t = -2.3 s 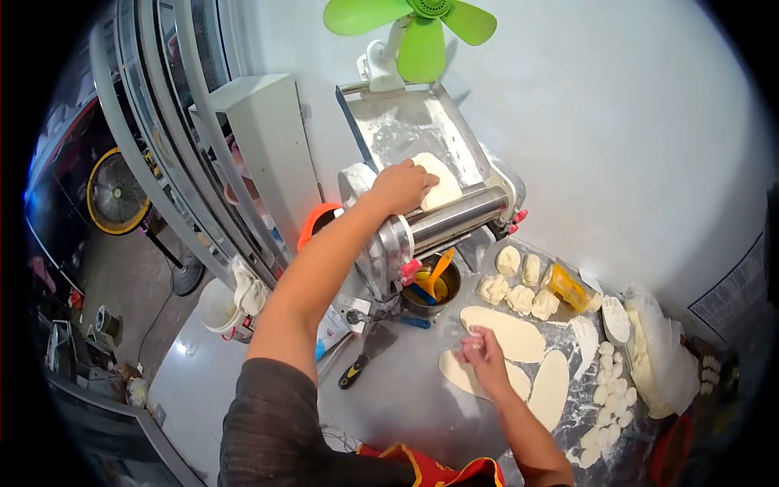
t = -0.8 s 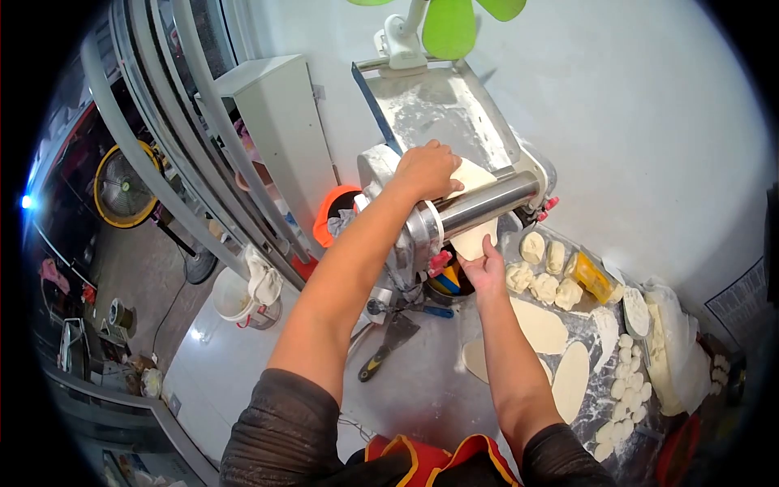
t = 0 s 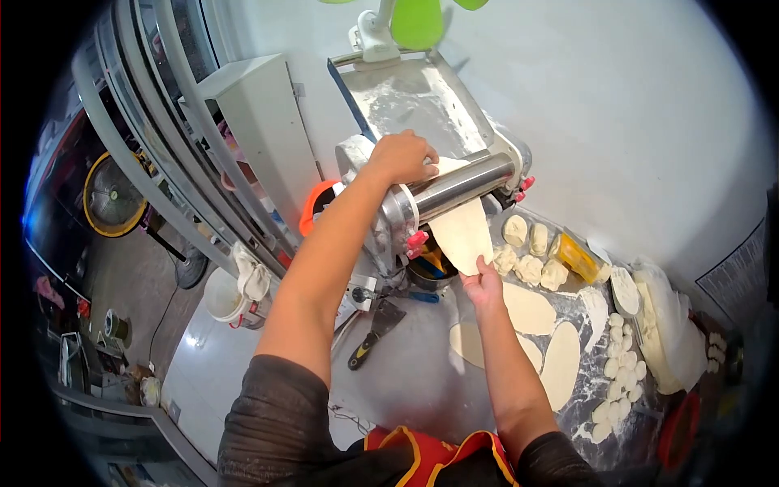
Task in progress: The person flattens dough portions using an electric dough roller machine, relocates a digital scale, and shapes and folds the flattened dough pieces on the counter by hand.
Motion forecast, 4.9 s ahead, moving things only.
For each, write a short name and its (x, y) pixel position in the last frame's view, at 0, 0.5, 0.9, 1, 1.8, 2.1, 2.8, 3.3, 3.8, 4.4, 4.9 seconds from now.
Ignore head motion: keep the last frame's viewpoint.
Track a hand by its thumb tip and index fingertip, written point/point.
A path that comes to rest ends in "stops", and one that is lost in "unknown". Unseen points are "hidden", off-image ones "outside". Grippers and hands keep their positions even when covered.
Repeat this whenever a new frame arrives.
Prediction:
pale dough sheet: (461, 230) (470, 241) (478, 249) (479, 254) (486, 400) (480, 396) stops
left hand: (434, 172)/(431, 162) (450, 155)/(449, 144) (474, 303)/(475, 296) (481, 260)/(485, 245) (448, 381)/(457, 375) (452, 380)/(450, 369) (486, 391)/(487, 372) (445, 303)/(444, 298) (449, 361)/(444, 348) stops
right hand: (480, 255)/(482, 246) (504, 275)/(504, 265) (522, 285)/(521, 274) (523, 294)/(522, 282) (531, 407)/(529, 401) (524, 408)/(527, 402) (537, 396)/(552, 377) (542, 384)/(553, 367) (602, 328)/(614, 323) (579, 348)/(577, 341) (531, 318)/(531, 307)

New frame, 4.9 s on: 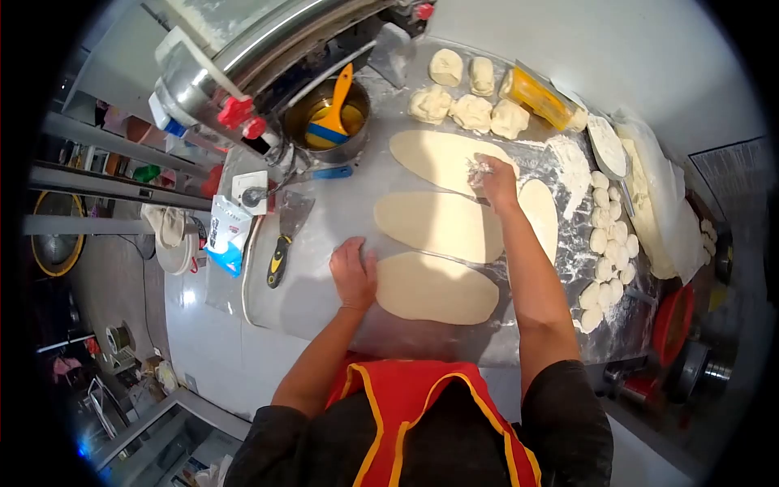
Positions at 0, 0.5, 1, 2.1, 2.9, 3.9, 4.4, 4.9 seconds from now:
left hand: (370, 254)/(361, 241) (370, 256)/(362, 242) (374, 251)/(367, 238) (344, 261)/(337, 243) (355, 249)/(346, 232) (357, 248)/(347, 229) (360, 249)/(349, 230) (363, 249)/(354, 230)
right hand: (483, 178)/(481, 163) (483, 221)/(489, 197) (571, 179)/(578, 172) (363, 316)/(379, 281) (408, 227)/(444, 206) (443, 166)/(476, 151) (462, 178)/(491, 159) (489, 191)/(509, 166)

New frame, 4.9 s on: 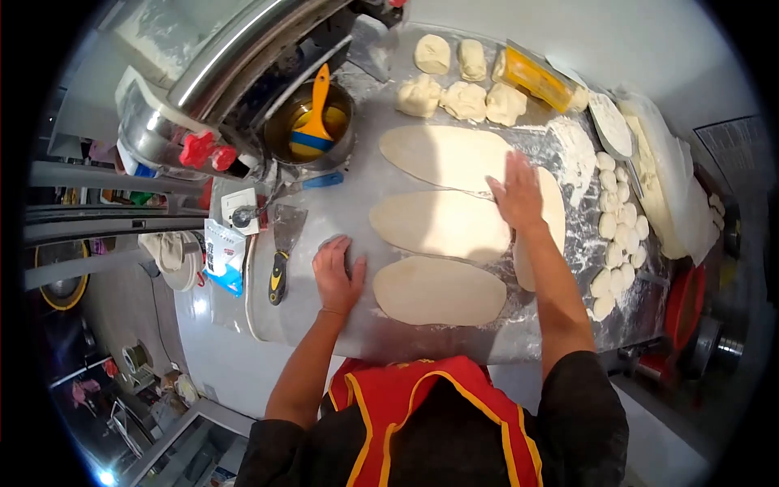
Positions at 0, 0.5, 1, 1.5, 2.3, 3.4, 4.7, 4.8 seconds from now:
pale dough sheet: (439, 291) (439, 291) (439, 291) (436, 289) (462, 288) (438, 289) (444, 290) (444, 290)
left hand: (361, 260)/(349, 241) (363, 258)/(353, 242) (366, 259)/(355, 243) (385, 294)/(374, 285) (443, 309)/(444, 292) (425, 290)/(417, 288) (434, 228)/(432, 221) (419, 223)/(417, 217)
right hand: (489, 184)/(509, 156) (525, 203)/(548, 178) (542, 240)/(558, 212) (489, 308)/(500, 274) (490, 300)/(498, 292) (435, 307)/(451, 277) (462, 225)/(463, 222) (452, 223)/(451, 219)

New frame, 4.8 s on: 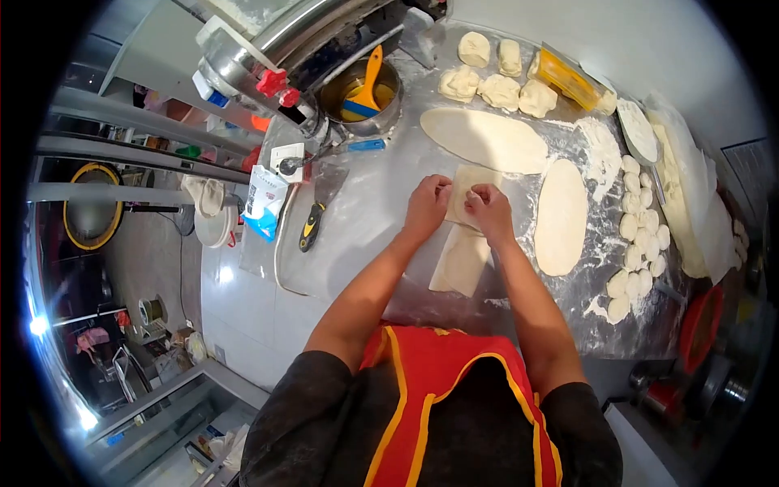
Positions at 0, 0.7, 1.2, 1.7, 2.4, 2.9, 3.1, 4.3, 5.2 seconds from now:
pale dough sheet: (484, 140) (487, 140) (508, 146) (487, 140) stops
pale dough sheet: (561, 217) (561, 217) (561, 217) (561, 217) (563, 216) (568, 236) (566, 235) (575, 221) (551, 296)
left hand: (448, 188)/(447, 183) (443, 117)/(437, 120) (498, 139)/(496, 133) (474, 139)/(475, 124) (518, 179)/(521, 162) (552, 230)/(558, 218) (539, 278)/(548, 267) (562, 219)/(556, 204) (474, 138)/(458, 140)
right hand: (478, 191)/(478, 189) (518, 174)/(532, 151) (538, 150)/(546, 146) (494, 127)/(496, 118) (572, 177)/(574, 168) (585, 247)/(583, 238) (584, 277)/(583, 267) (578, 221)/(585, 211) (509, 158)/(509, 154)

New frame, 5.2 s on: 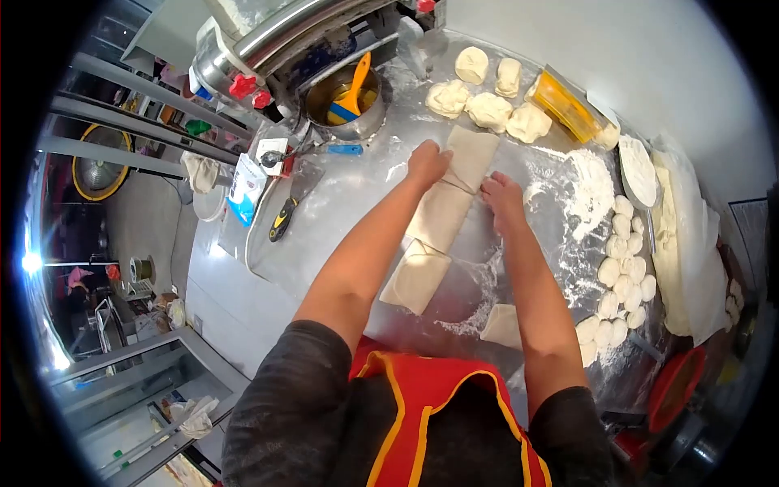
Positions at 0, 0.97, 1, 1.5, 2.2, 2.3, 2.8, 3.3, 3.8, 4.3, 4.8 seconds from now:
pale dough sheet: (467, 158) (494, 285) (494, 285) (499, 292) outside outside outside outside outside (288, 40) (288, 51)
left hand: (450, 155)/(436, 156) (465, 278)/(459, 262) (466, 277)/(459, 260) (494, 289)/(487, 271) outside outside (276, 1)/outside (277, 1)/outside outside (275, 1)/outside (272, 7)/outside
right hand: (484, 181)/(488, 176) (511, 201)/(533, 188) (500, 201)/(520, 186) (508, 298)/(516, 291) outside outside (348, 78)/(362, 66) (356, 28)/(334, 31) (349, 24)/(338, 25) (355, 43)/(356, 39) (370, 67)/(374, 62)

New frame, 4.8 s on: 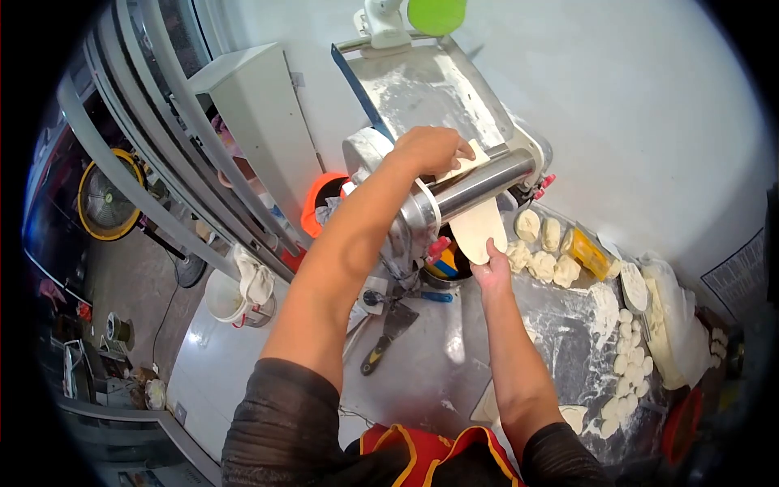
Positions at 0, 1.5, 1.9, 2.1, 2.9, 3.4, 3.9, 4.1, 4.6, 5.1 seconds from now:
pale dough sheet: (510, 351) (510, 351) (510, 351) (510, 351) (516, 348) (504, 192) (448, 151) (454, 157) (461, 154) (460, 159)
pale dough sheet: (477, 224) (520, 269) (553, 302) (560, 309) (544, 309) stops
left hand: (455, 167)/(468, 157) (465, 215)/(488, 204) (493, 266)/(516, 261) (516, 290)/(520, 286) (518, 361)/(506, 351) (506, 175)/(492, 158) (443, 143)/(455, 118) (451, 147)/(461, 120) (456, 155)/(461, 143) (457, 159)/(465, 147)
right hand: (490, 236)/(486, 229) (531, 297)/(528, 285) (567, 309)/(564, 303) (575, 311)/(573, 306) (522, 348)/(533, 338) (540, 209)/(543, 202) (494, 259)/(500, 243) (489, 240)/(491, 228) (486, 199)/(469, 193) (480, 202)/(463, 196)

